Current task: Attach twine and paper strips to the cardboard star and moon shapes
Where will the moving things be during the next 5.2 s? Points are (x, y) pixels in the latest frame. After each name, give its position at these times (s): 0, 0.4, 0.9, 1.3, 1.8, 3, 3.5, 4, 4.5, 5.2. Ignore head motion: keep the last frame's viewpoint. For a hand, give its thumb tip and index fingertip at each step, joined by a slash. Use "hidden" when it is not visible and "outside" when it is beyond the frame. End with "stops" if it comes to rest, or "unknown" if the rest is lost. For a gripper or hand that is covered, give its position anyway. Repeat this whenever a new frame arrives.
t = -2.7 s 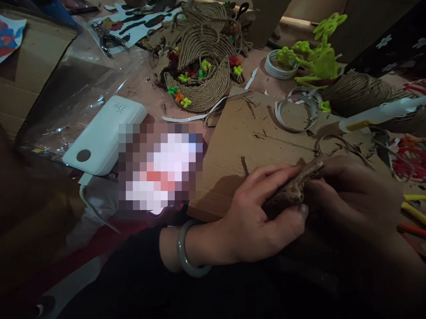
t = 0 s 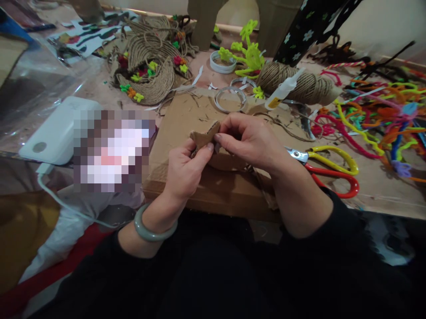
left hand: (214, 143)/(216, 144) (213, 142)/(216, 144) (214, 143)/(218, 142) (213, 143)/(218, 145) (213, 143)/(218, 145) (212, 142)/(216, 144) (212, 143)/(216, 133) (213, 143)/(218, 134) (217, 147)/(219, 131) (211, 143)/(213, 130)
right hand: (215, 137)/(220, 142) (216, 138)/(219, 143) (218, 138)/(220, 143) (216, 140)/(220, 143) (215, 139)/(219, 144) (216, 137)/(218, 144) (216, 132)/(215, 133) (216, 133)/(215, 135) (220, 135)/(221, 137) (215, 133)/(214, 134)

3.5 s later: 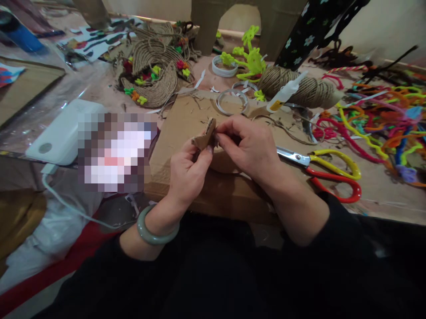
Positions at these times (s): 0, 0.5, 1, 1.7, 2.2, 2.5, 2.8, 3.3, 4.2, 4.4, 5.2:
brown cardboard star: (206, 137) (208, 137) (211, 141) (205, 137) (211, 141) (210, 139) (210, 139) (207, 138) (203, 145) (203, 145) (205, 120)
left hand: (212, 145)/(217, 136) (214, 146)/(219, 137) (218, 150)/(220, 133) (211, 145)/(214, 132) (219, 150)/(220, 132) (214, 148)/(218, 133) (214, 147)/(218, 134) (213, 147)/(217, 139) (216, 144)/(202, 136) (216, 145)/(203, 143) (208, 142)/(207, 141)
right hand: (217, 135)/(216, 136) (217, 135)/(216, 138) (221, 138)/(222, 140) (216, 136)/(215, 137) (222, 140)/(223, 142) (223, 140)/(225, 144) (223, 140)/(224, 143) (221, 138)/(222, 141) (215, 138)/(215, 142) (217, 140)/(217, 145) (216, 131)/(217, 130)

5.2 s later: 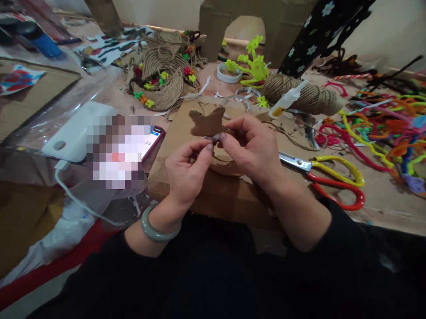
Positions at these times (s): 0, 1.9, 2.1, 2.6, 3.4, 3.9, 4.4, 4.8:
brown cardboard star: (208, 124) (212, 136) (213, 136) (212, 136) (214, 138) (221, 128) (217, 133) (215, 133)
left hand: (211, 145)/(210, 143) (213, 144)/(199, 126) (217, 148)/(203, 129) (215, 146)/(202, 130) (217, 147)/(204, 128) (210, 145)/(190, 124) (216, 148)/(211, 145) (214, 147)/(210, 146)
right hand: (219, 135)/(220, 133) (213, 148)/(207, 144) (216, 149)/(211, 146) (216, 152)/(213, 151) (221, 138)/(217, 139) (223, 134)/(231, 147) (214, 147)/(226, 151) (214, 148)/(223, 150)

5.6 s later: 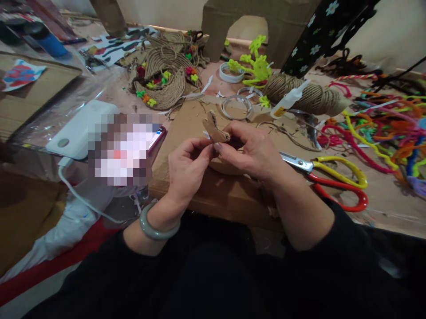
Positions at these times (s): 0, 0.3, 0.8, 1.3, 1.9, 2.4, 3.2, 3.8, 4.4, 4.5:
right hand: (216, 147)/(221, 147) (218, 148)/(223, 149) (219, 148)/(223, 150) (219, 147)/(225, 151) (219, 148)/(226, 151) stops

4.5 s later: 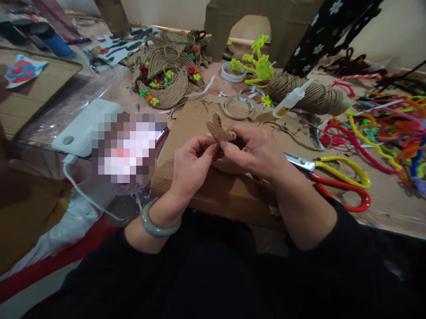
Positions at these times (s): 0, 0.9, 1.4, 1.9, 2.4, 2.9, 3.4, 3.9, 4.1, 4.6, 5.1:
brown cardboard star: (220, 131) (221, 131) (225, 121) (228, 130) (224, 148) (221, 160) (225, 165) (211, 159) (213, 160) (222, 161) (223, 158)
left hand: (220, 143)/(218, 145) (221, 142)/(217, 146) (219, 138)/(214, 141) (227, 145)/(210, 124) (231, 163)/(221, 155) (234, 175)/(220, 156) (238, 182)/(232, 164) (228, 163)/(220, 158) (230, 168)/(222, 162) (230, 169)/(234, 169) (232, 171)/(234, 169)
right hand: (224, 145)/(230, 151) (225, 145)/(233, 150) (229, 132)/(230, 139) (241, 138)/(238, 138) (231, 146)/(230, 145) (229, 161)/(228, 160) (232, 157)/(231, 165) (240, 165)/(238, 163) (231, 164)/(229, 162) (230, 157)/(230, 160) (229, 153)/(227, 156)

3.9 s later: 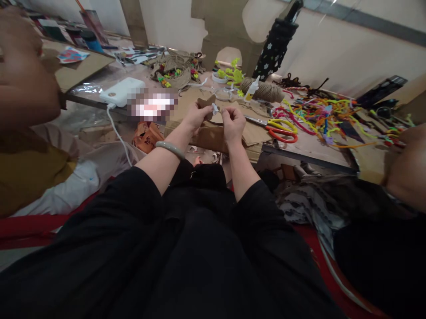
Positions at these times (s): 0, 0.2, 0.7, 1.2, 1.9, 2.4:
brown cardboard star: (207, 105) (208, 107) (214, 109) stops
left hand: (217, 108)/(213, 106) (218, 110)/(213, 107) (218, 114)/(220, 109) stops

